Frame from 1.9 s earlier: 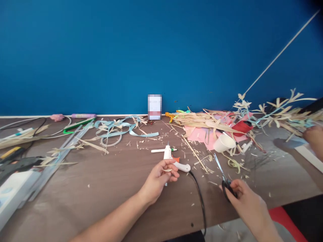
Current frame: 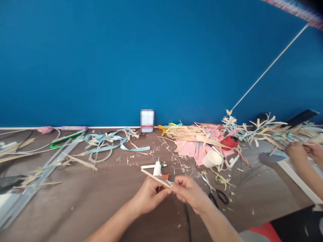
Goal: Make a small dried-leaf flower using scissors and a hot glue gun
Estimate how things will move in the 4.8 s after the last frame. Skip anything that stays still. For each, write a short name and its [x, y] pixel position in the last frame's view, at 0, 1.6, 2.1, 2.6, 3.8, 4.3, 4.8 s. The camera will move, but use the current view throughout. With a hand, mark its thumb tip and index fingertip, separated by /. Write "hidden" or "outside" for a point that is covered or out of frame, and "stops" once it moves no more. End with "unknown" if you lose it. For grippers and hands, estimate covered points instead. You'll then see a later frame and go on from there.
long straight dried-leaf stem: [157, 179] [189, 136] [201, 149] [222, 171] [236, 173] [207, 173] [220, 161]
left hand: [172, 190]/[172, 196] [172, 140]/[176, 140] [157, 143]/[160, 144] [166, 159]/[167, 161] [138, 186]/[136, 189] [139, 188]/[137, 192] [138, 189]/[138, 192]
right hand: [170, 183]/[177, 191] [187, 142]/[186, 142] unknown

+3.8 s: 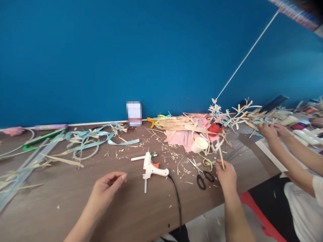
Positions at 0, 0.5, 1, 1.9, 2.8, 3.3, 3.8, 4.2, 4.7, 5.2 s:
long straight dried-leaf stem: [221, 155] [196, 158] [206, 146] [196, 118] [184, 118] [173, 117] [156, 144] [166, 139] [160, 146] [166, 149]
wide tapered dried leaf: hidden hidden hidden hidden hidden [161, 132] [156, 149] [154, 156] [149, 163] [148, 165]
left hand: [127, 176]/[125, 179] [128, 178]/[128, 182] [128, 179]/[128, 182] [127, 178]/[129, 180] [127, 175]/[129, 181] [136, 165]/[139, 162] [155, 160]/[154, 162] [148, 161]/[147, 167] [143, 157]/[144, 169] [141, 159]/[142, 172]
right hand: [217, 163]/[216, 161] [201, 165]/[197, 164] [205, 151]/[203, 151] [200, 126]/[200, 125] [166, 119]/[167, 116] [159, 133]/[162, 135] [152, 160]/[156, 159] [156, 158]/[163, 162] [151, 168]/[157, 176] [154, 170]/[158, 179]

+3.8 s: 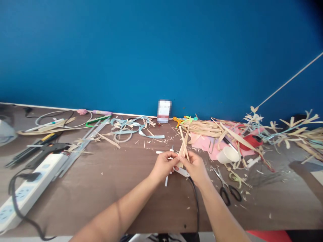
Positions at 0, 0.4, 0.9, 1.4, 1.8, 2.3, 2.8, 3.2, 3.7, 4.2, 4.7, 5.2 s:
long straight dried-leaf stem: [184, 143] [195, 141] [190, 146] [195, 150] [216, 144] [201, 146] [190, 149] [190, 148] [202, 151] [188, 152] [183, 153] [176, 157]
wide tapered dried leaf: [183, 148] [182, 154] [177, 159] [177, 161] [199, 156] [186, 158] [181, 162] [180, 162] [183, 163] [181, 155] [178, 155] [176, 157]
left hand: [182, 157]/[179, 159] [176, 157]/[174, 163] [174, 152]/[172, 163] [172, 153]/[170, 165] [167, 148]/[168, 158] [182, 167]/[178, 170] [179, 160]/[177, 169] [179, 161]/[177, 170] [179, 162]/[177, 171] [182, 160]/[178, 166] [183, 167]/[181, 167] [179, 170]/[178, 172]
right hand: [179, 157]/[182, 157] [184, 156]/[189, 162] [180, 164]/[184, 174] [182, 167]/[184, 176] [202, 162]/[202, 169] [190, 159]/[191, 167] [185, 165]/[190, 178] [184, 165]/[186, 169] [186, 162]/[186, 170] [181, 165]/[181, 176] [180, 172]/[178, 173] [181, 173]/[182, 177]

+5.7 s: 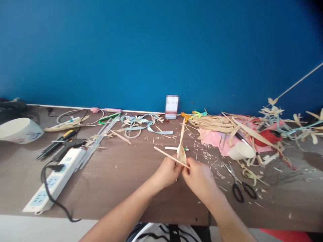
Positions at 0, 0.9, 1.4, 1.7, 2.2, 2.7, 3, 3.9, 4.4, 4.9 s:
black-handled scissors: [238, 183] [238, 183] [238, 183] [238, 183] [238, 183] [238, 183] [238, 183] [241, 185] [220, 187] [220, 188]
long straight dried-leaf stem: [172, 157] [223, 139] [203, 142] [203, 148] [215, 154] [231, 161] [211, 162] stops
wide tapered dried leaf: [182, 149] [176, 138] stops
narrow tapered dried-leaf strip: hidden [203, 148] [188, 145] [186, 149] [192, 159] [180, 142] [188, 153] [189, 153] [193, 156] [194, 157]
left hand: [185, 164]/[185, 168] [161, 130]/[158, 126] [193, 154]/[190, 156] [193, 153]/[189, 158] [196, 154]/[192, 160] [190, 148]/[187, 153] [193, 152]/[190, 157] [194, 155]/[193, 160] [198, 155]/[196, 161] [198, 156]/[196, 162]
right hand: [190, 167]/[188, 168] [203, 156]/[203, 163] [188, 157]/[190, 164] [188, 161]/[190, 168] [193, 167]/[195, 172] [213, 176]/[213, 172] [224, 179]/[220, 171] [238, 192]/[237, 190] [215, 197]/[221, 195] [216, 197]/[222, 197]

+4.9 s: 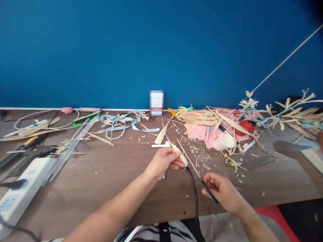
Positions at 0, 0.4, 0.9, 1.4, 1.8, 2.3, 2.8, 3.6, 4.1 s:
black-handled scissors: [203, 182] [203, 184] [204, 183] [205, 185] [204, 184] [206, 184] [207, 184] [210, 184] [212, 188]
narrow tapered dried-leaf strip: [179, 153] [179, 153] [181, 155] [181, 157] [183, 158] [183, 158] [185, 160] [190, 160] [188, 167]
left hand: [182, 152]/[181, 158] [182, 153]/[182, 159] [184, 155]/[184, 164] [186, 156]/[185, 166] [188, 157]/[187, 167] [189, 159]/[187, 170] [190, 159]/[188, 170] [194, 158]/[194, 170] [192, 163]/[189, 178]
right hand: [201, 190]/[206, 188] [201, 191]/[208, 191] [202, 191]/[208, 190] [202, 192]/[208, 191] [202, 192]/[209, 190] [204, 191]/[211, 188] [206, 190]/[211, 186] [205, 190]/[213, 188] [212, 194]/[217, 189]

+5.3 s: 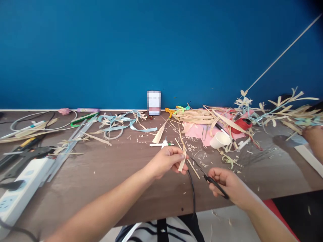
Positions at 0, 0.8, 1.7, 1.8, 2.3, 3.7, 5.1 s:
black-handled scissors: [208, 178] [209, 181] [212, 183] [213, 183] [213, 183] [209, 181] [228, 189]
narrow tapered dried-leaf strip: [183, 159] [182, 159] [179, 163] [179, 163] [180, 163] [182, 163] [202, 158]
left hand: [188, 156]/[187, 160] [179, 165]/[180, 171] [178, 161]/[176, 168] [178, 161]/[177, 167] [179, 161]/[178, 167] [182, 163]/[180, 168] [201, 157]/[200, 160]
right hand: [205, 185]/[212, 183] [209, 192]/[215, 186] [215, 191]/[219, 188] [215, 190]/[219, 188] [215, 191]/[219, 188] [210, 189]/[215, 185] [224, 196]/[235, 199]

